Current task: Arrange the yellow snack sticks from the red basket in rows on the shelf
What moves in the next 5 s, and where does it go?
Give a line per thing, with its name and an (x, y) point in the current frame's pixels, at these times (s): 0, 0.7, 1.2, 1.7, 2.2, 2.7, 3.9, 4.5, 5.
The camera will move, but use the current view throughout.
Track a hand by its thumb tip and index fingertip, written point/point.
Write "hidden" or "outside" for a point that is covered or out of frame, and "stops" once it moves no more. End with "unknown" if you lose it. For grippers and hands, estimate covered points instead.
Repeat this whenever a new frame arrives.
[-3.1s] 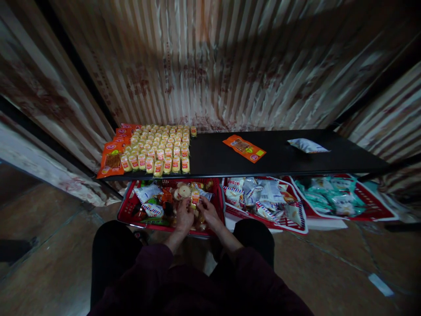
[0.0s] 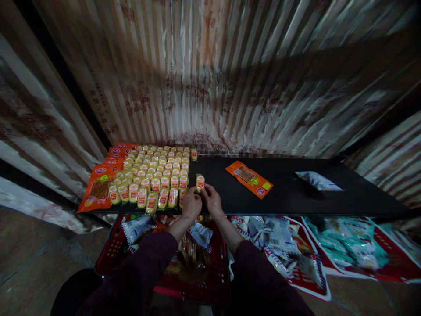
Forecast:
yellow snack stick with red label: (200, 183) (200, 175) (198, 168) (197, 162) (196, 159) stops
left hand: (196, 196)/(200, 189) (198, 188)/(202, 186) (200, 178)/(202, 176) (198, 169)/(200, 171) (198, 168)/(199, 167) (198, 166)/(200, 165) (199, 164)/(201, 164) (207, 163)/(209, 163) unknown
right hand: (202, 189)/(202, 186) (201, 180)/(201, 178) (200, 174)/(201, 171) (198, 169)/(198, 165) (198, 165)/(198, 162) stops

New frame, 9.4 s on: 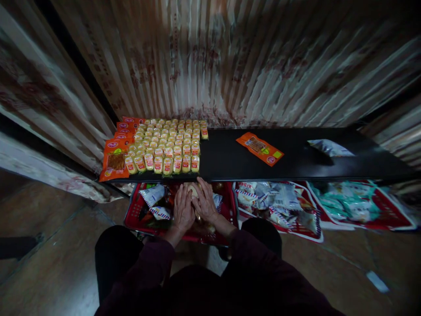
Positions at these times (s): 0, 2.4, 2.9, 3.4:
left hand: (190, 203)/(192, 191) (185, 220)/(183, 219) (189, 223)/(188, 224) (191, 220)/(190, 216)

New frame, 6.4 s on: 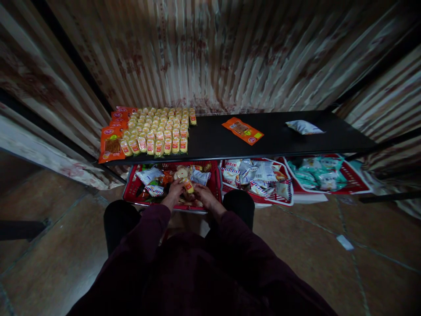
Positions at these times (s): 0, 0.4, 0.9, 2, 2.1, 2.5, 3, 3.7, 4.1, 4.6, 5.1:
yellow snack stick with red label: (188, 186) (188, 182) (191, 176) (195, 170) (195, 170) (195, 167) (196, 160) (197, 151) (198, 151) (198, 149) (199, 143)
left hand: (185, 183)/(184, 178) (185, 177)/(183, 174) (188, 174)/(185, 171) (194, 172)/(192, 171) (192, 171)/(191, 170) (192, 170)/(191, 168) (195, 161)/(194, 162) (200, 153)/(194, 155) (195, 155)/(195, 154) (197, 157)/(197, 150) (197, 151)/(197, 143)
right hand: (192, 186)/(193, 187) (193, 184)/(195, 183) (196, 179)/(197, 177) (201, 175)/(200, 170) (201, 176)/(200, 169) (203, 174)/(201, 167) (204, 167)/(201, 161) (200, 159)/(200, 155) (200, 159)/(201, 152) (199, 154)/(201, 149) (201, 149)/(202, 144)

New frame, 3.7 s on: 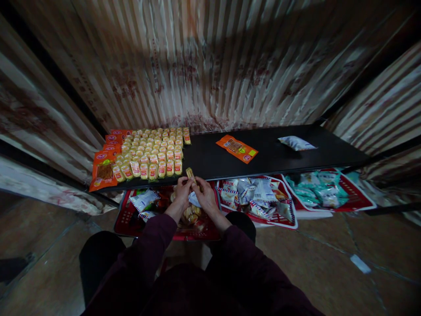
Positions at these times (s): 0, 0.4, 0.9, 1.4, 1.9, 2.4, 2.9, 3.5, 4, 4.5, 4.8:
yellow snack stick with red label: (191, 176) (192, 175) (192, 173) (193, 166) (193, 159) (193, 152) (190, 146) stops
left hand: (193, 178)/(188, 179) (189, 179)/(189, 179) (191, 181)/(191, 173) (191, 174)/(191, 166) (189, 167)/(192, 160) (192, 159)/(192, 153) (192, 150)/(192, 146) (194, 148)/(194, 145) (192, 149)/(192, 145) stops
right hand: (194, 185)/(193, 179) (194, 184)/(195, 176) (193, 179)/(195, 172) (195, 171)/(196, 166) (196, 165)/(196, 160) (195, 158)/(195, 153) (193, 152)/(193, 146) (193, 150)/(191, 145) (193, 150)/(191, 144) (191, 148)/(193, 140) (192, 148)/(190, 141)

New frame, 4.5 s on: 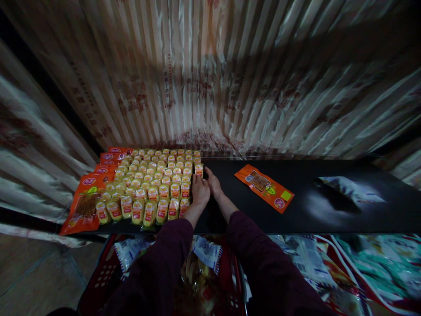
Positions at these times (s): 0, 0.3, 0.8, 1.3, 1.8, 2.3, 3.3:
left hand: (202, 180)/(201, 176) (203, 179)/(199, 173) (204, 179)/(199, 174) (203, 179)/(198, 174) (204, 182)/(199, 177) (203, 184)/(201, 178) (200, 274)/(203, 260)
right hand: (201, 178)/(203, 168) (202, 179)/(200, 169) (202, 178)/(200, 168) (202, 179)/(201, 168) (205, 181)/(203, 170) (203, 183)/(204, 172) (201, 269)/(193, 257)

